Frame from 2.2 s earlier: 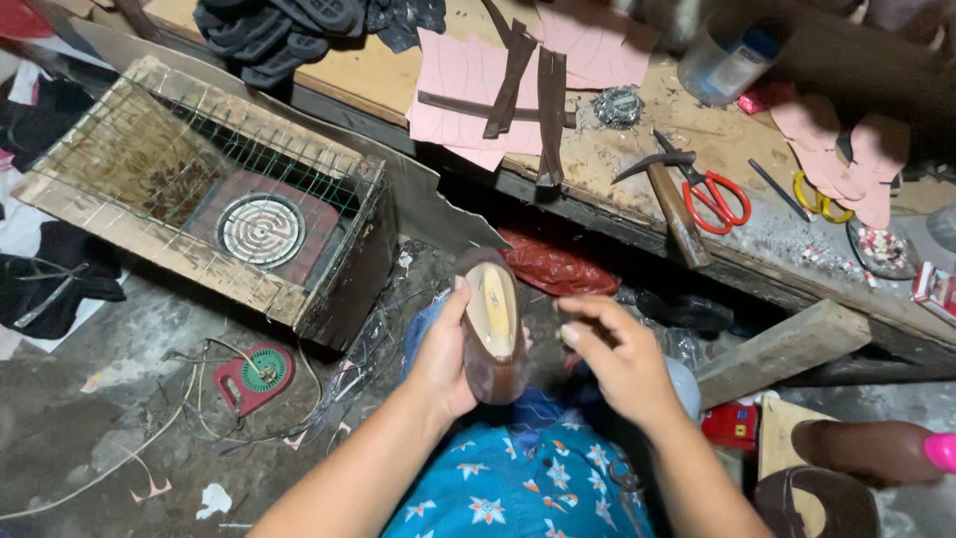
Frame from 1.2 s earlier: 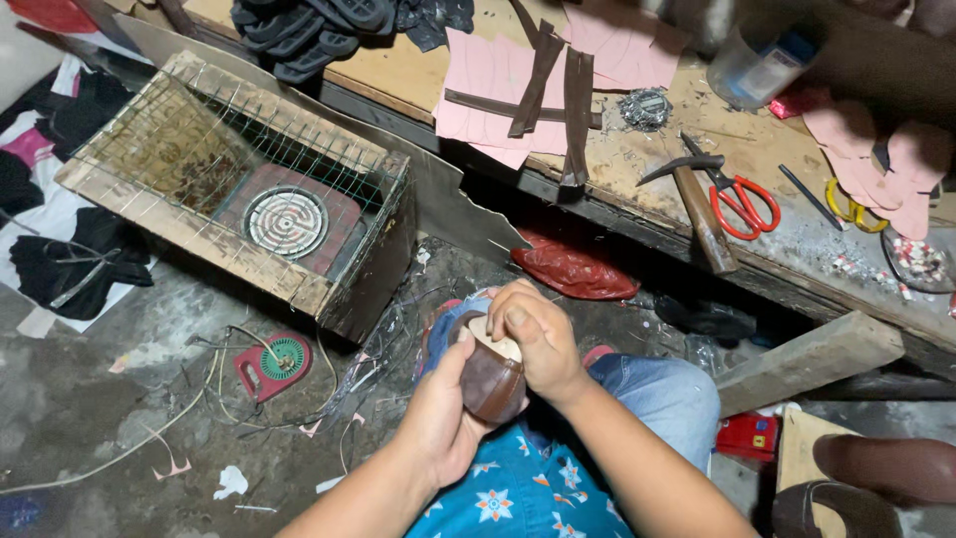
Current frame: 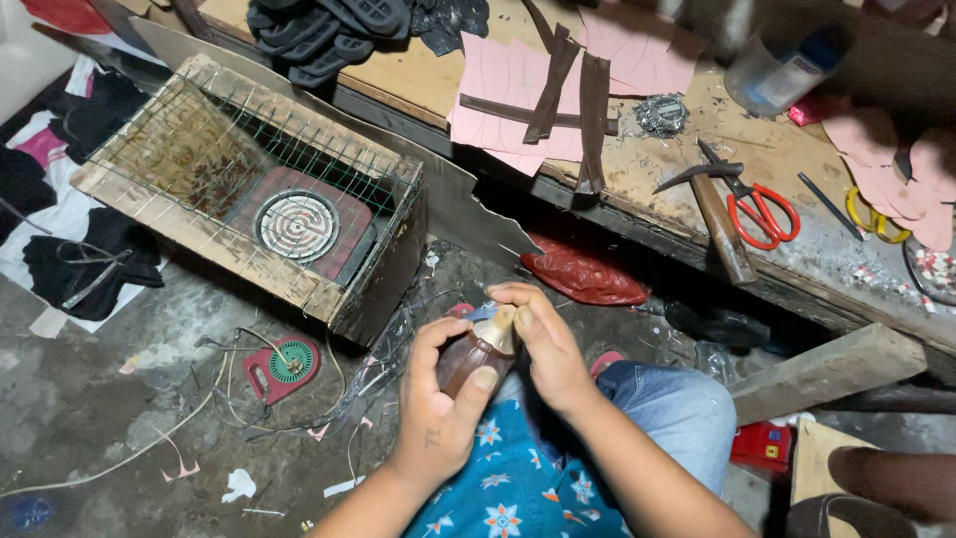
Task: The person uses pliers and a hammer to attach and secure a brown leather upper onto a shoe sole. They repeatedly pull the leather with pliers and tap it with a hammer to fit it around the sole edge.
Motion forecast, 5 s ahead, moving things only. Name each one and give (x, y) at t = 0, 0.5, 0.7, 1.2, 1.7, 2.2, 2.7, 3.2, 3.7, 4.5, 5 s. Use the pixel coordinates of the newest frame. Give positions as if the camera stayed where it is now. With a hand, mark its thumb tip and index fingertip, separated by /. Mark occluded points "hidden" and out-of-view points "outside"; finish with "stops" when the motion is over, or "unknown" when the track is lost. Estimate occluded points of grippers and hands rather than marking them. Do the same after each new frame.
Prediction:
wooden shoe last with brown leather upper: (478, 351) (474, 326) (477, 336) (508, 402) (498, 334) (494, 322) (484, 286) (484, 275) (485, 284) (507, 374) (442, 359)
left hand: (489, 369)/(460, 322) (518, 357)/(484, 280) (519, 353)/(483, 284) (469, 348)/(514, 361) (458, 287)/(509, 294) (449, 287)/(502, 284) (440, 256)/(503, 260) (441, 249)/(497, 250) (447, 252)/(491, 249) (483, 324)/(523, 332) (461, 358)/(459, 327)
right hand: (522, 311)/(493, 294) (493, 278)/(479, 287) (495, 272)/(484, 293) (495, 319)/(499, 356) (616, 343)/(588, 358) (587, 369)/(566, 386) (572, 376)/(557, 392) (564, 380)/(554, 396) (557, 381)/(553, 397) (544, 345)/(537, 307) (452, 312)/(445, 302)

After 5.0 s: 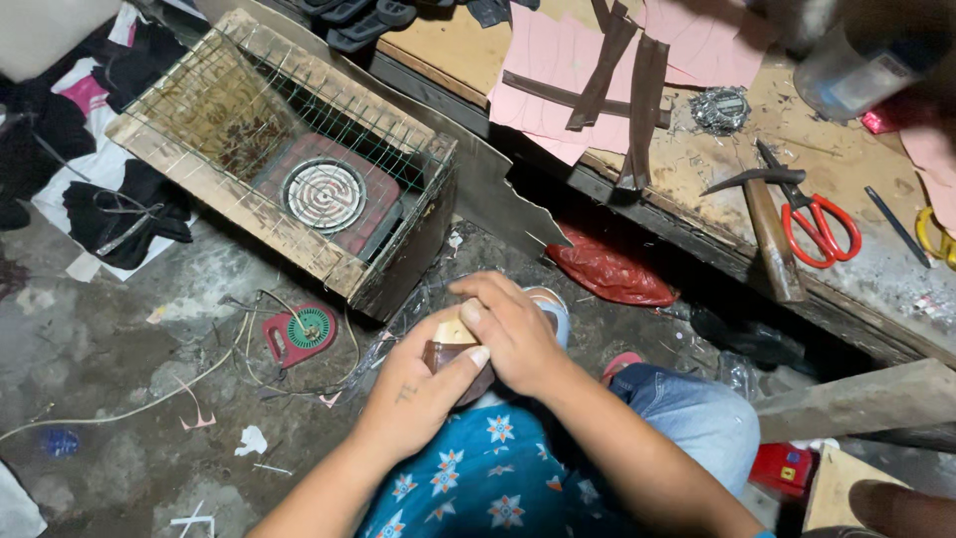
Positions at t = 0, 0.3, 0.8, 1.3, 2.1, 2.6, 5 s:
wooden shoe last with brown leather upper: (457, 351) (447, 358) (453, 350) (502, 403) (534, 371) (537, 368) (566, 301)
left hand: (477, 353)/(478, 320) (459, 354)/(458, 344) (452, 349)/(457, 335) (480, 342)/(533, 374) (502, 334)/(546, 333) (508, 344)/(544, 340) (537, 305)/(569, 265)
right hand: (472, 304)/(466, 292) (450, 311)/(462, 319) (474, 298)/(480, 309) (530, 308)/(513, 332) (601, 356)/(577, 348) (554, 400)/(581, 398) unknown

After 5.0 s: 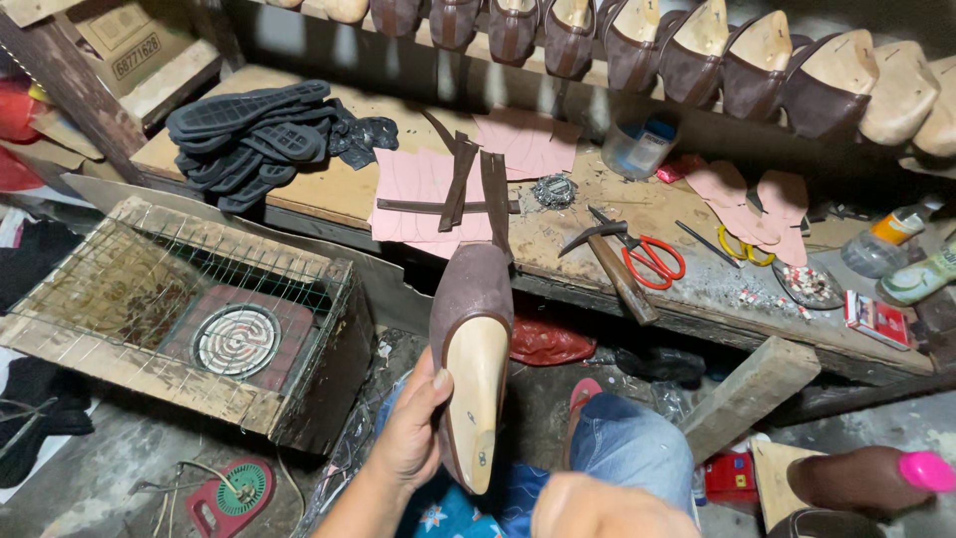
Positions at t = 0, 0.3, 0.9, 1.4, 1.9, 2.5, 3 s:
wooden shoe last with brown leather upper: (472, 363) (477, 370) (478, 367) (524, 466) (543, 422) (516, 347) (500, 331)
left hand: (445, 373)/(469, 333) (450, 376)/(476, 339) (437, 361)/(492, 357) (528, 419)/(574, 457) (545, 435)/(543, 393) (517, 405)/(504, 344) (452, 331)/(464, 308)

